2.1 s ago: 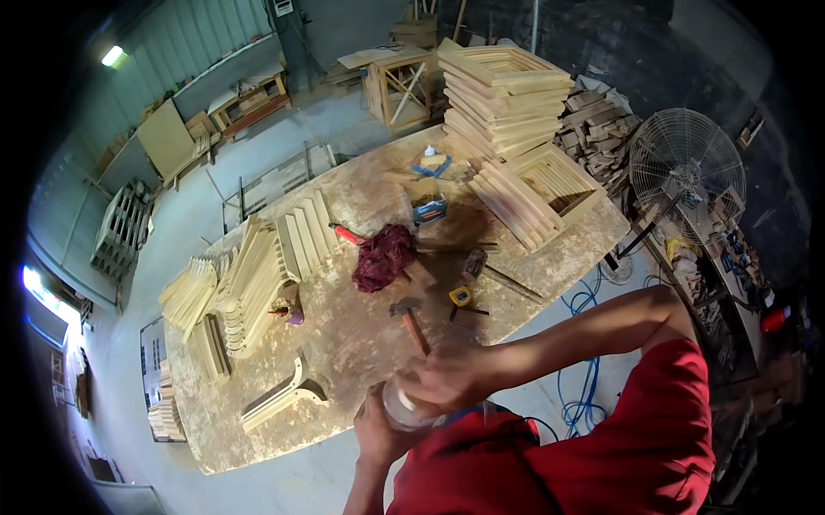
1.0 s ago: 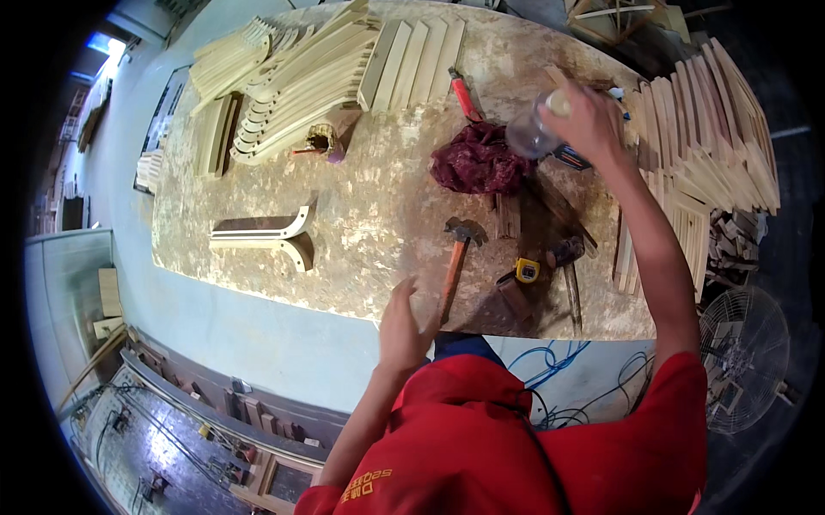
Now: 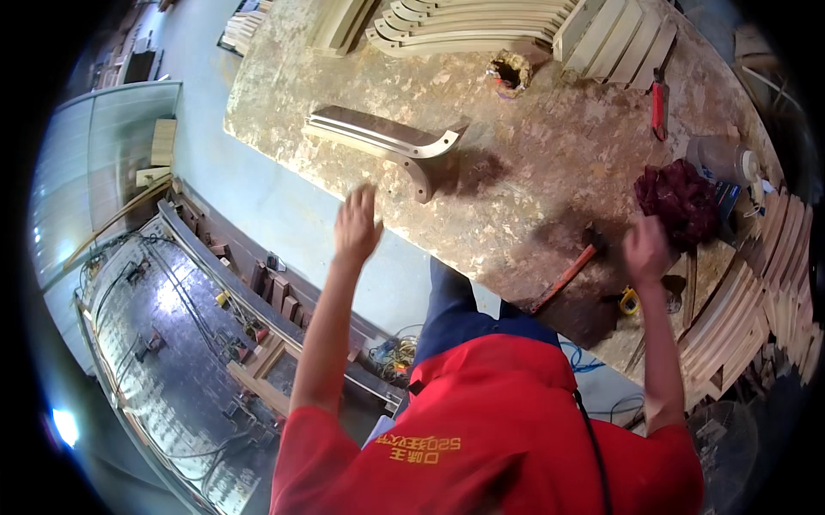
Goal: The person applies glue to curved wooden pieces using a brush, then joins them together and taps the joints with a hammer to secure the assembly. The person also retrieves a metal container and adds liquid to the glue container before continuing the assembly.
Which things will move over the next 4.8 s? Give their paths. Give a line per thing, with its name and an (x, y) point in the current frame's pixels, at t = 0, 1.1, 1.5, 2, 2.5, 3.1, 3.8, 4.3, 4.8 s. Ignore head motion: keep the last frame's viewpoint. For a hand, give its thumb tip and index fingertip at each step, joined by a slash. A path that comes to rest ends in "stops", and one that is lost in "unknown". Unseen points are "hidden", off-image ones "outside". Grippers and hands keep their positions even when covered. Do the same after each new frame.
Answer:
small open blue cardboard box: (728, 202) (728, 202) (731, 234) (620, 190) (579, 116) (579, 116) (585, 141) (564, 139) (574, 148)
crusty glue cup: (511, 73) (511, 73) (511, 73) (503, 75) (477, 92) stops
red-handled glue brush: (503, 81) (503, 81) (503, 81) (495, 91) (473, 125) (477, 83) (494, 99) stops
left hand: (382, 221)/(377, 185) (428, 198)/(439, 175) (422, 210)/(437, 179) (500, 120)/(490, 83) (485, 130)/(485, 101) (486, 131)/(484, 102) (452, 150)/(447, 117) (415, 234)/(419, 208) (437, 250)/(439, 230)
right hand: (632, 236)/(634, 224) (666, 254)/(674, 252) (716, 259)/(724, 259) (608, 251)/(619, 236) (487, 161)/(505, 131) (486, 109)/(490, 106) (580, 144)/(582, 145) (568, 155)/(566, 154) (577, 153)/(587, 157)

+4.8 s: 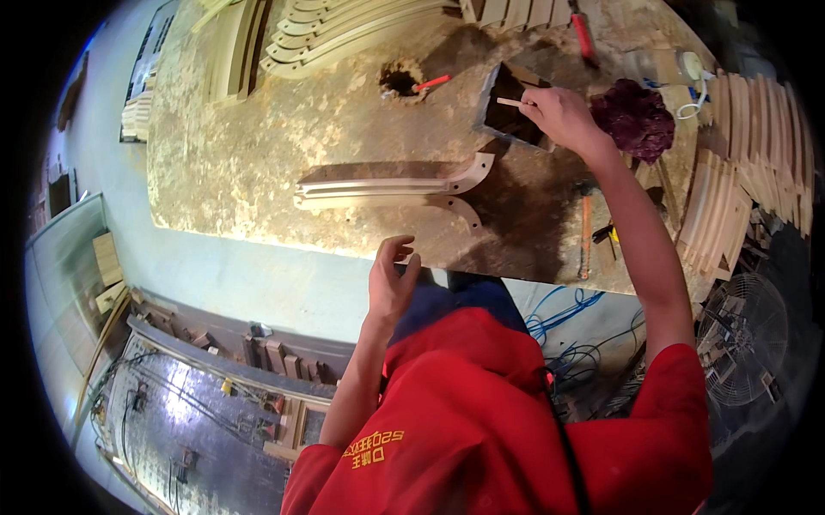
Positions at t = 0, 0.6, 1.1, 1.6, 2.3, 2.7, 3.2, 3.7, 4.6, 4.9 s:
red-handled glue brush: (431, 84) (431, 84) (431, 84) (431, 84) (431, 84) (431, 84) (431, 84) (423, 85) (427, 69) (462, 69)
bunch of small wooden dowels: (513, 103) (523, 200) (462, 209) (411, 217) hidden hidden hidden (360, 137) (395, 110) (370, 116)
left hand: (419, 258)/(413, 238) (519, 206)/(531, 205) (489, 211)/(496, 232) (427, 211)/(433, 220) (474, 235)/(481, 237) (469, 258)/(481, 247) (417, 275)/(434, 267) (376, 134)/(379, 153) (398, 109)/(393, 121) (383, 112)/(386, 129)
right hand: (524, 109)/(534, 109) (538, 196)/(534, 188) (499, 233)/(487, 181) (489, 104)/(487, 108) (461, 254)/(469, 217) (460, 274)/(444, 246) (409, 284)/(389, 257) (425, 93)/(427, 86) (418, 76)/(427, 77) (484, 63)/(482, 73)

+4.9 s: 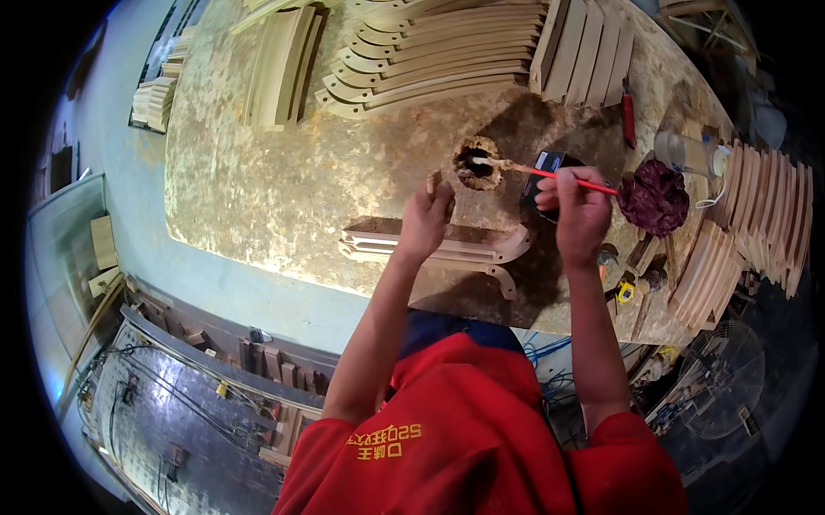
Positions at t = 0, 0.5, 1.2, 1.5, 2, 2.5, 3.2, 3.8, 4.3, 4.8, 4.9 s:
red-handled glue brush: (544, 174) (553, 190) (563, 232) (563, 235) (566, 230) (564, 202) (515, 174) stops
bunch of small wooden dowels: (434, 183) (444, 199) (457, 207) (456, 210) (457, 211) (440, 210) (480, 302) (445, 307) (447, 312) (466, 322) (472, 324)
left hand: (448, 182)/(448, 198) (456, 199)/(456, 212) (456, 218)/(456, 206) (456, 222)/(457, 210) (458, 226)/(455, 202) (449, 216)/(445, 212) (495, 309)/(506, 308) (459, 308)/(473, 303) (462, 313)/(477, 310) (480, 326)/(493, 324) (488, 329)/(502, 327)
right hand: (563, 172)/(557, 178) (589, 195)/(581, 193) (600, 249)/(594, 238) (603, 252)/(595, 240) (606, 246)/(596, 239) (591, 215)/(585, 209) (526, 292)/(524, 280) (510, 257)/(512, 254) (505, 252)/(509, 250) (475, 327)/(476, 321) (501, 308)/(498, 300)

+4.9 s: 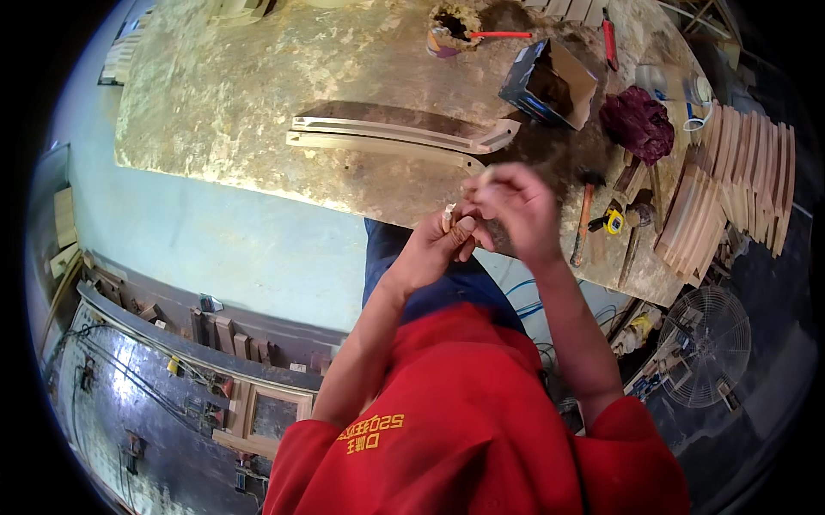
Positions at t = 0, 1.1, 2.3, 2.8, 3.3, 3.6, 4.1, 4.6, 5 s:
bunch of small wooden dowels: (449, 218) (428, 213) (357, 245) (353, 247) (374, 245) (366, 249) (336, 152) (314, 152) (411, 213)
curved wooden piece with holes: (393, 148) (393, 148) (375, 142) (397, 145) (397, 145) (397, 145) (386, 144) (394, 149) (406, 150)
curved wooden piece with holes: (406, 133) (406, 133) (406, 133) (406, 133) (406, 133) (406, 133) (383, 134) (398, 134) (415, 134)
left hand: (470, 220)/(486, 223) (454, 211)/(472, 223) (374, 234)/(389, 238) (370, 235)/(385, 238) (390, 235)/(404, 242) (381, 237)/(395, 241) (335, 148)/(340, 114) (321, 139)/(329, 118) (435, 209)/(425, 177)
right hand: (487, 185)/(483, 178) (515, 135)/(523, 133) (392, 145)/(389, 133) (463, 175)/(460, 163) (485, 168)/(487, 168) (483, 167)/(481, 157) (452, 185)/(415, 150) (450, 223)/(433, 185) (450, 247)/(453, 219)

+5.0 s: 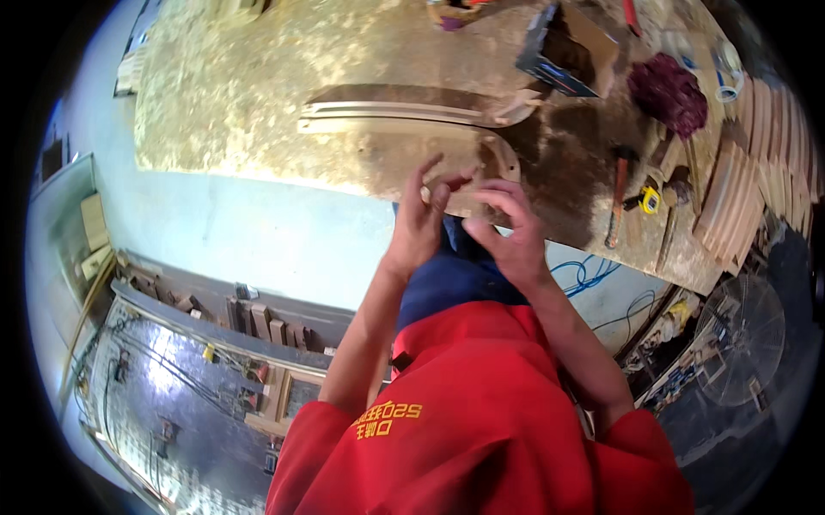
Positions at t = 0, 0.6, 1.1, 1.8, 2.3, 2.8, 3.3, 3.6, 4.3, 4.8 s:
claw hammer with orange handle: (619, 193) (619, 193) (619, 193) (546, 219) (527, 188) (552, 166) (544, 172) (574, 165) (555, 141) (545, 150)
bunch of small wooden dowels: (425, 194) (515, 172) hidden hidden hidden hidden hidden hidden hidden hidden
curved wooden piece with holes: (415, 129) (438, 129) stops
curved wooden piece with holes: (423, 112) (446, 113) stops
left hand: (449, 188)/(439, 155) (441, 140)/(442, 94) (444, 140)/(439, 121) (464, 144)/(442, 104) (457, 137)/(445, 98) (458, 139)/(445, 99) (454, 136)/(443, 99) (457, 141)/(443, 101) stops
right hand: (469, 228)/(471, 198) (527, 183)/(528, 177) (517, 179)/(524, 177) (549, 247)/(546, 248) (531, 211)/(532, 214) (548, 189)/(544, 191) (551, 194)/(545, 191) (561, 187)/(556, 189) (568, 172)/(561, 174) (561, 168)/(558, 176)

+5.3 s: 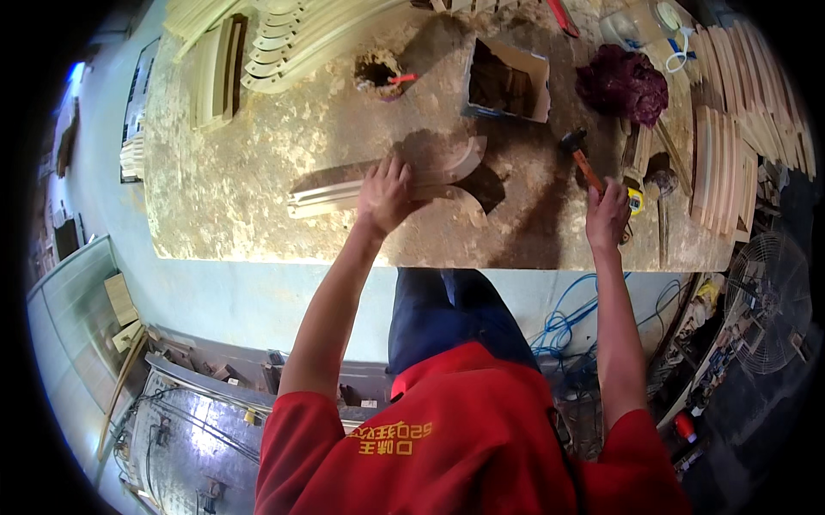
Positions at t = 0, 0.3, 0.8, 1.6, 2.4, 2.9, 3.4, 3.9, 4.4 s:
crusty glue cup: (379, 75) (379, 75) (398, 76) (416, 181) (384, 259) (383, 274) (388, 269) (389, 272) (418, 262)
red-handled glue brush: (401, 79) (401, 79) (398, 69) (465, 178) (534, 174) (529, 165) (533, 144) (537, 159) (490, 271)
claw hammer with orange handle: (589, 173) (574, 148) stops
curved wooden piece with holes: (412, 193) (396, 197) (369, 202) stops
curved wooden piece with holes: (415, 178) (398, 181) (372, 187) stops
left hand: (426, 200)/(408, 166) (399, 210)/(391, 179) (421, 110)/(400, 73) (429, 187)/(391, 160) (413, 259)/(377, 245) (412, 276)/(381, 258) (413, 275)/(386, 254) (416, 275)/(388, 255) (435, 268)/(403, 242)
right hand: (588, 183)/(600, 180) (558, 97)/(561, 101) (399, 83)/(395, 68) (468, 178)/(463, 170) (563, 169)/(559, 169) (551, 158)/(548, 164) (556, 140)/(555, 142) (560, 155)/(559, 163) (498, 271)/(497, 264)

